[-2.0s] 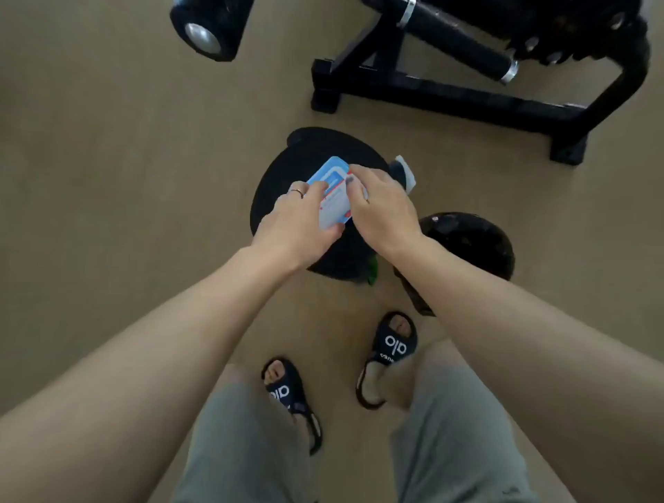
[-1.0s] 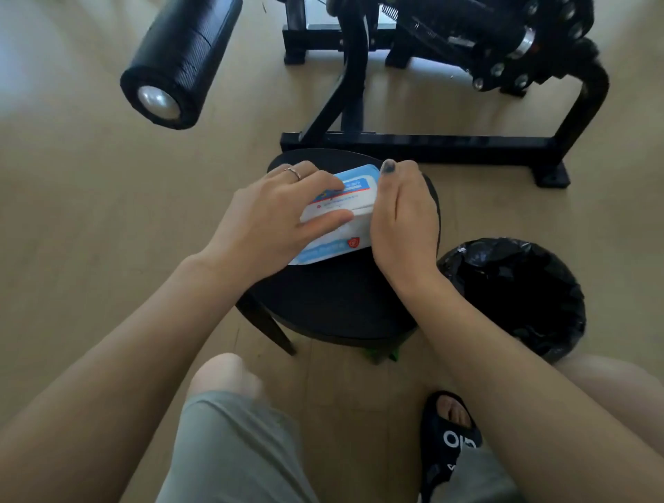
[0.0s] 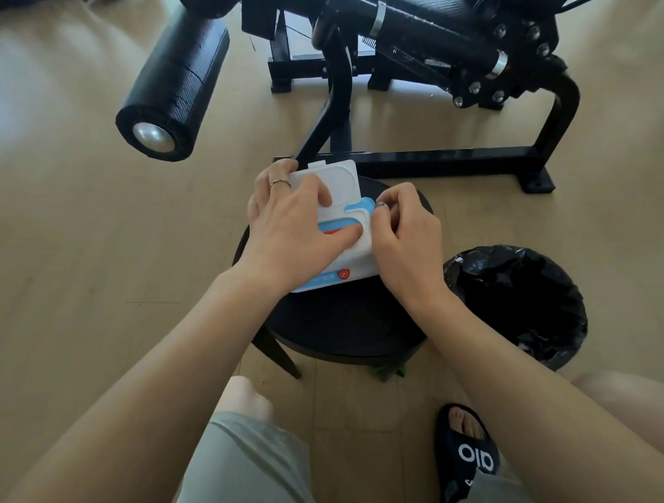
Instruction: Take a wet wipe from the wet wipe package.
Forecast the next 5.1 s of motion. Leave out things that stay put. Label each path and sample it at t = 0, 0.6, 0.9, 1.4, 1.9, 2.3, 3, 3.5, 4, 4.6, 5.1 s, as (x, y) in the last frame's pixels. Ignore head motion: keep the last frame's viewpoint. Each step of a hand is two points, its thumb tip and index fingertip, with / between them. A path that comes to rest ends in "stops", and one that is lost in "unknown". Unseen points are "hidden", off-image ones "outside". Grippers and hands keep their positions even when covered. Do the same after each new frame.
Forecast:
blue and white wet wipe package: (330, 243) (330, 248) (331, 251) (325, 248) (324, 250) (323, 251) (322, 251) (321, 253) stops
left hand: (356, 225)/(328, 201) (357, 222)/(343, 221) (362, 221)/(345, 222) (342, 235)/(353, 227) (337, 236)/(362, 236) (339, 236)/(353, 236) (339, 238)/(363, 230) (346, 232)/(347, 233) (339, 242)/(361, 233) (315, 230)/(346, 227) (300, 227)/(329, 229)

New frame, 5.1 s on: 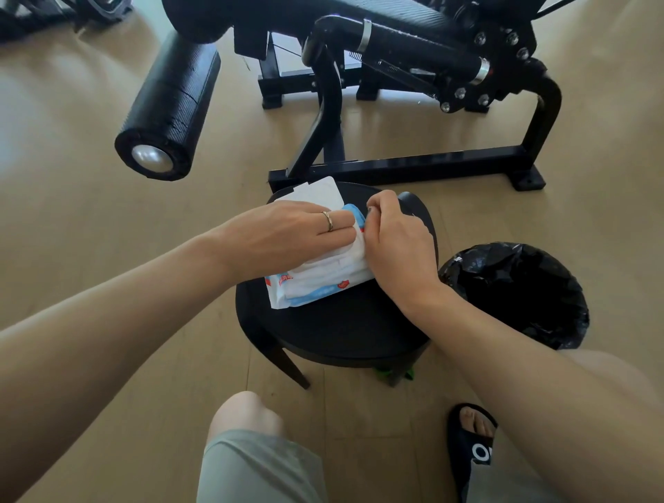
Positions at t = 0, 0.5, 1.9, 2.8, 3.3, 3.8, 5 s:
blue and white wet wipe package: (323, 263) (321, 262) (332, 256) (326, 262) (325, 262) (336, 260) (335, 264)
left hand: (302, 237)/(331, 237) (317, 242)/(329, 233) (327, 234)/(320, 254) (289, 244)/(289, 268) (293, 245)/(300, 231) (341, 227)/(327, 245) (344, 232)/(330, 239)
right hand: (375, 206)/(373, 206) (373, 208)/(372, 194) (376, 209)/(379, 200) (353, 197)/(360, 220) (347, 239)/(333, 236) (370, 229)/(358, 225) (368, 229)/(358, 226)

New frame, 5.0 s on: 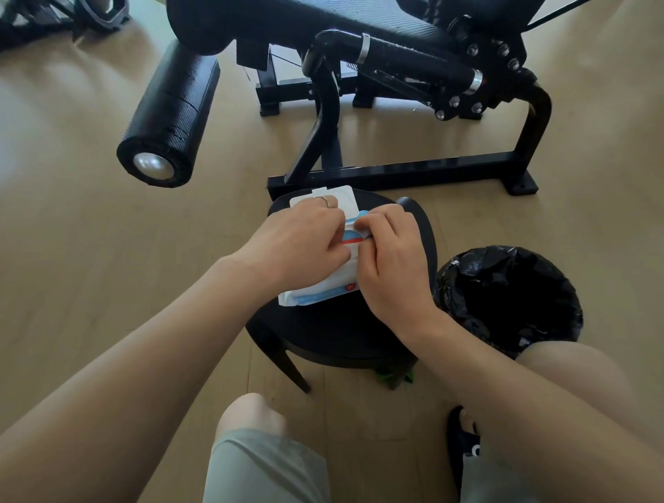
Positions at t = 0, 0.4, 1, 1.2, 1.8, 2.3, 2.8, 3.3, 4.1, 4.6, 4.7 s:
blue and white wet wipe package: (337, 268) (332, 262) (331, 274) (331, 277) (327, 262) (325, 264) stops
white wet wipe: hidden hidden hidden hidden hidden hidden (316, 205) (271, 164) (260, 236) (296, 263) (300, 262)
left hand: (346, 237)/(333, 243) (324, 240)/(325, 245) (352, 227)/(346, 226) (364, 226)/(353, 226) (325, 229)/(324, 236) (331, 231)/(332, 239) (300, 180)/(313, 182) (260, 149)/(284, 158) (254, 219)/(274, 218) (335, 238)/(309, 251) (328, 238)/(318, 252)
right hand: (369, 234)/(359, 231) (358, 239)/(359, 234) (356, 241)/(353, 234) (358, 239)/(356, 234) (350, 241)/(356, 232) (351, 240)/(355, 232) (350, 252)/(357, 236) (361, 243)/(357, 237) (341, 226)/(329, 215) (354, 221)/(332, 212) (354, 224)/(337, 216)

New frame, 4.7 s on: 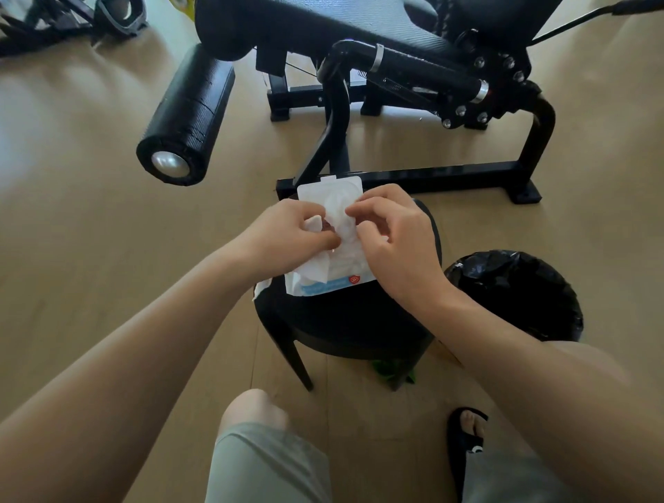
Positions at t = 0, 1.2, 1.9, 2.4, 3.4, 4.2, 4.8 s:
blue and white wet wipe package: (334, 259) (333, 260) (331, 259) (331, 258) (348, 256) (344, 252) (343, 253)
white wet wipe: (313, 254) (295, 254) (296, 251) (299, 249) (324, 260) (285, 232) (314, 270)
left hand: (340, 232)/(331, 245) (324, 232)/(322, 244) (322, 227)/(326, 238) (325, 225)/(325, 238) (349, 240)/(367, 240) (324, 209)/(325, 207) (355, 250)/(338, 250)
right hand: (365, 219)/(349, 212) (351, 253)/(326, 236) (351, 246)/(325, 209) (362, 243)/(332, 194) (387, 230)/(367, 186) (388, 214)/(376, 169) (352, 245)/(351, 255)

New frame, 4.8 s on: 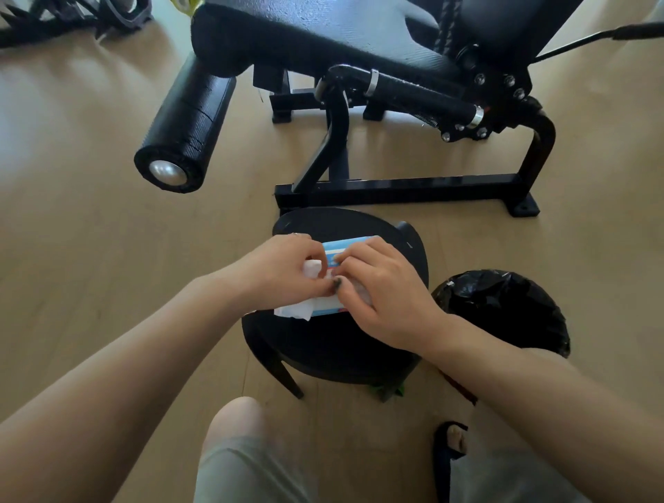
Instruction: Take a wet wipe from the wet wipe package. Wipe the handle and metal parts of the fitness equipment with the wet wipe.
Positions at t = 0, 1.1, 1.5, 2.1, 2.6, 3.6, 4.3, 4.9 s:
white wet wipe: (301, 296) hidden hidden hidden hidden outside hidden hidden

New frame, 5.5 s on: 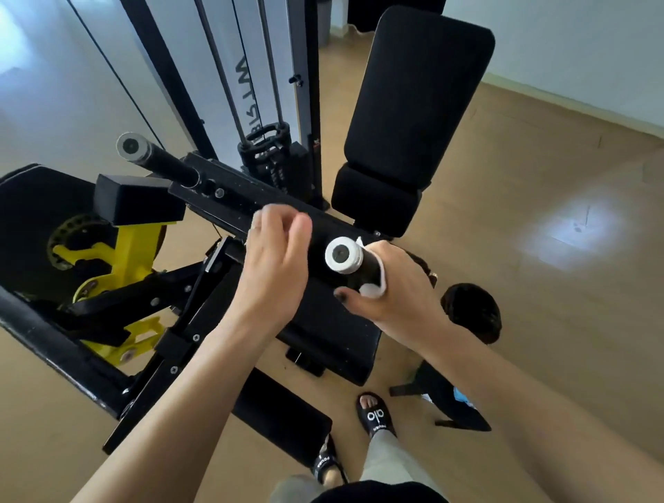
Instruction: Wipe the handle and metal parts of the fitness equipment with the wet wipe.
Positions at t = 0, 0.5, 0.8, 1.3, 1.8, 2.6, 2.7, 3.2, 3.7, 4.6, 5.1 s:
white wet wipe: (376, 278) (367, 278) (400, 289) (388, 255) (365, 254) (378, 311) (373, 307) (372, 299) (393, 308) (337, 244) (372, 245)
left hand: (300, 218)/(305, 225) (362, 169)/(358, 226) (329, 170)/(357, 222) (317, 181)/(351, 221) (316, 182)/(348, 225) (322, 178)/(349, 218) (326, 177)/(346, 218) (293, 243)/(306, 251) (376, 334)/(377, 288) (353, 294)/(340, 261) (349, 305)/(372, 255)
right hand: (330, 280)/(357, 269) (349, 278)/(360, 269) (399, 307)/(390, 265) (396, 273)/(383, 241) (400, 317)/(358, 243) (376, 369)/(395, 293) (367, 362)/(392, 293) (350, 340)/(392, 289) (403, 341)/(398, 282) (429, 266)/(405, 248) (432, 264)/(405, 249)

